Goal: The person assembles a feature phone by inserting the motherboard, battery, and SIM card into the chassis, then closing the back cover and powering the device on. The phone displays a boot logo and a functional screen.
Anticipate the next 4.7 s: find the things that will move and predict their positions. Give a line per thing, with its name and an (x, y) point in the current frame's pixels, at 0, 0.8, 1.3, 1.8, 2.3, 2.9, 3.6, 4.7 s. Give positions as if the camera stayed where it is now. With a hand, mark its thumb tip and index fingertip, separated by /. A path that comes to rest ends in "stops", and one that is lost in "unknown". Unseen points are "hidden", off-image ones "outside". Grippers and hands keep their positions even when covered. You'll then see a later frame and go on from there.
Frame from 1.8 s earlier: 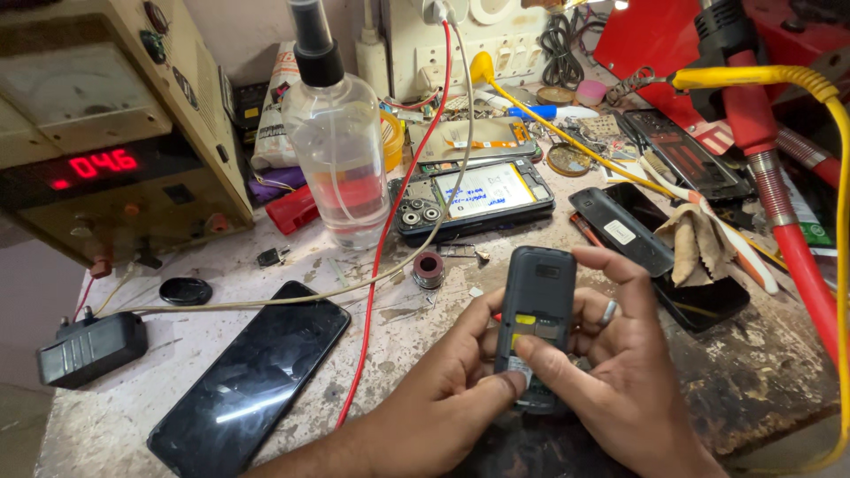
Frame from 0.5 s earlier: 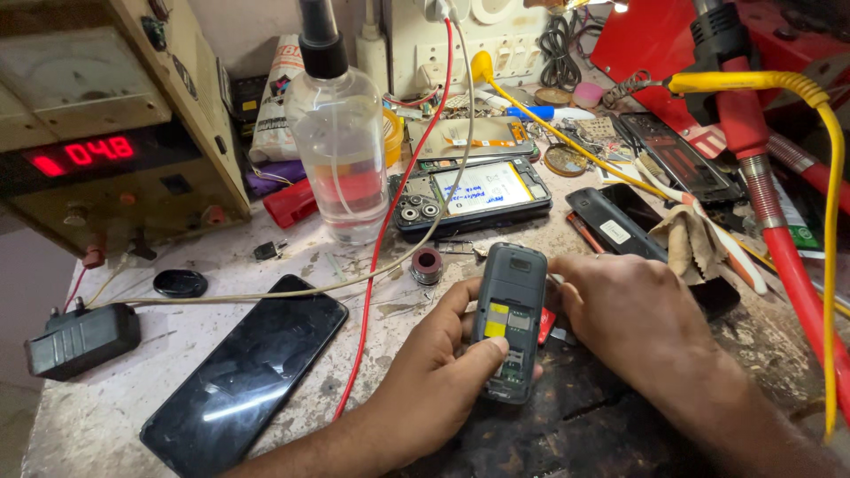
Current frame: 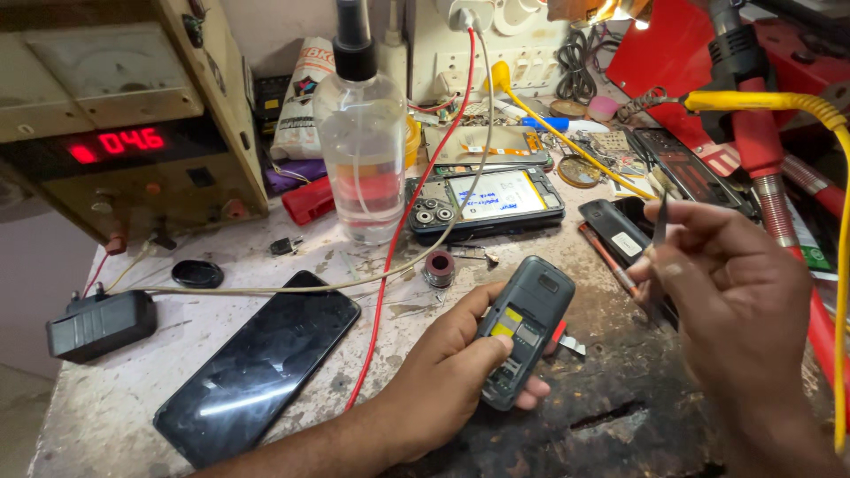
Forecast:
black feature phone: (522, 332) (514, 342) (518, 343) (515, 341) (514, 338) (492, 316) (472, 287) (506, 294)
red phone battery: (556, 336) (556, 336) (556, 336) (556, 336) (556, 336) (556, 336) (540, 318) (587, 285)
metal tweezers: (657, 255) (596, 300) (588, 297) (577, 311) (568, 311) (625, 260) hidden (585, 276)
left hand: (503, 343)/(531, 292) (517, 339)/(542, 311) (517, 338)/(546, 307) (514, 339)/(547, 308) (506, 351)/(539, 307) (485, 310)/(501, 280) (446, 265)/(475, 254) (488, 292)/(516, 265)
right hand: (652, 249)/(653, 210) (541, 317)/(555, 296) (547, 313)/(559, 295) (532, 319)/(548, 299) (529, 320)/(542, 302) (613, 261)/(616, 256) (515, 330)/(510, 265) (612, 296)/(605, 232)

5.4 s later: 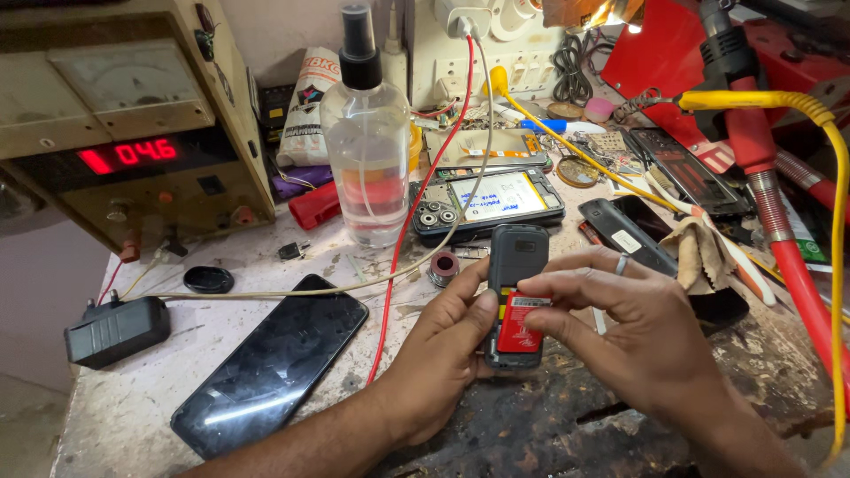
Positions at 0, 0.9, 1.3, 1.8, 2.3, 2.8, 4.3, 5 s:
black feature phone: (517, 296) (502, 287) (530, 302) (531, 314) (539, 322) (531, 333) (508, 295) (522, 304)
red phone battery: (523, 324) (515, 308) hidden hidden hidden hidden hidden hidden
left hand: (491, 294)/(517, 260) (485, 289)/(490, 233) (547, 405)/(503, 246) (532, 402)/(517, 251) (527, 409)/(529, 260) (537, 421)/(504, 251) (503, 325)/(511, 274) (509, 336)/(513, 274)
right hand: (534, 322)/(528, 288) (497, 367)/(515, 277) (563, 337)/(533, 284) (555, 339)/(532, 299) (562, 351)/(541, 299) (553, 360)/(529, 311) (618, 251)/(634, 211) (562, 311)/(545, 291)

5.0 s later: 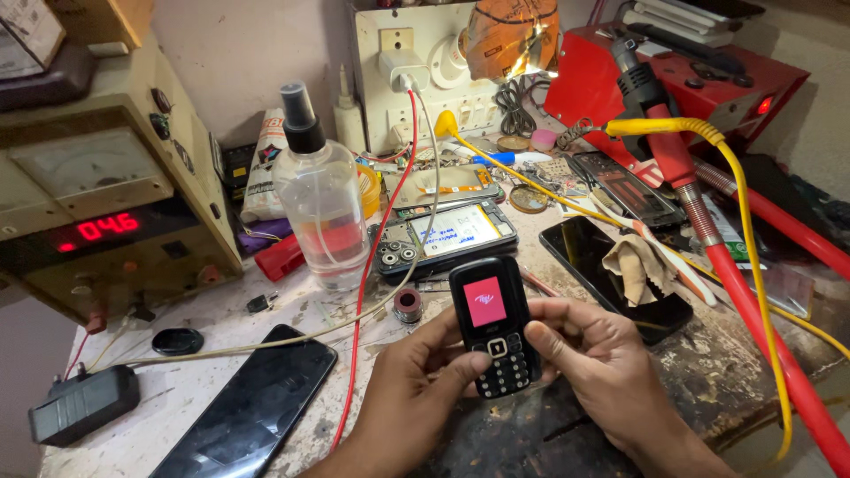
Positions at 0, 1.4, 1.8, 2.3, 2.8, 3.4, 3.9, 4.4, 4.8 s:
black feature phone: (494, 328) (497, 350) (499, 351) (527, 345) (534, 353) (517, 352) (523, 337) (450, 332) (366, 282)
metal tweezers: (548, 293) (548, 293) hidden hidden hidden hidden hidden (551, 307) (535, 258)
small orange screwdriver: (541, 287) (541, 287) (541, 287) (541, 287) (541, 287) (541, 287) (541, 287) (556, 293) (547, 249)
left hand: (483, 362)/(482, 300) (496, 383)/(488, 306) (482, 366)/(488, 310) (492, 382)/(508, 326) (490, 401)/(504, 338) (447, 347)/(498, 332) (465, 340)/(502, 326) (495, 378)/(458, 310) (402, 299)/(375, 276)
right hand: (533, 331)/(516, 313) (489, 440)/(518, 287) (485, 439)/(535, 286) (568, 345)/(562, 307) (572, 339)/(562, 300) (540, 361)/(533, 295) (549, 347)/(553, 274) (548, 321)/(562, 287) (551, 271)/(566, 269)

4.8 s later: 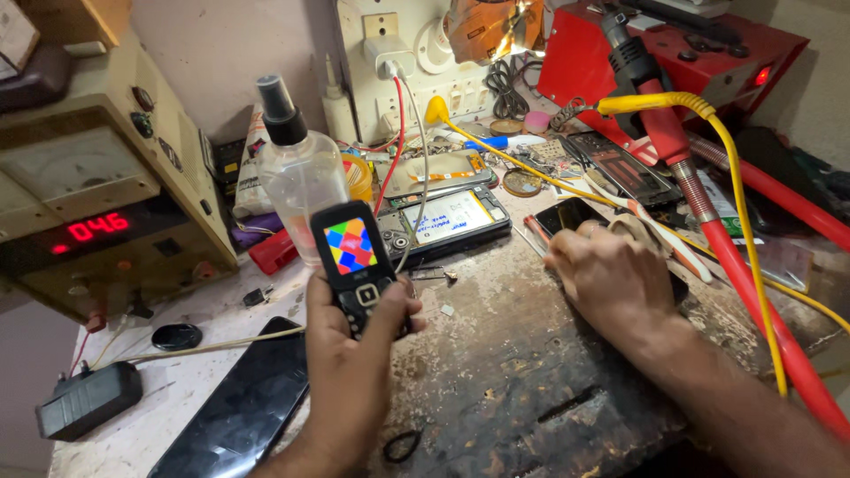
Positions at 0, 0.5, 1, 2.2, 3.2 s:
black feature phone: (361, 272) (394, 291) (467, 314) (498, 337) (498, 337)
metal tweezers: (530, 242) (545, 254) stops
small orange screwdriver: (539, 232) (553, 248) stops
left hand: (398, 288)/(371, 266) (424, 318)/(391, 270) (482, 378)/(455, 284) (501, 413)/(466, 283) (499, 415)/(462, 288)
right hand: (549, 255)/(564, 252) (458, 316)/(467, 309) (560, 270)/(555, 245) (524, 362)/(509, 305) (525, 361)/(508, 305)

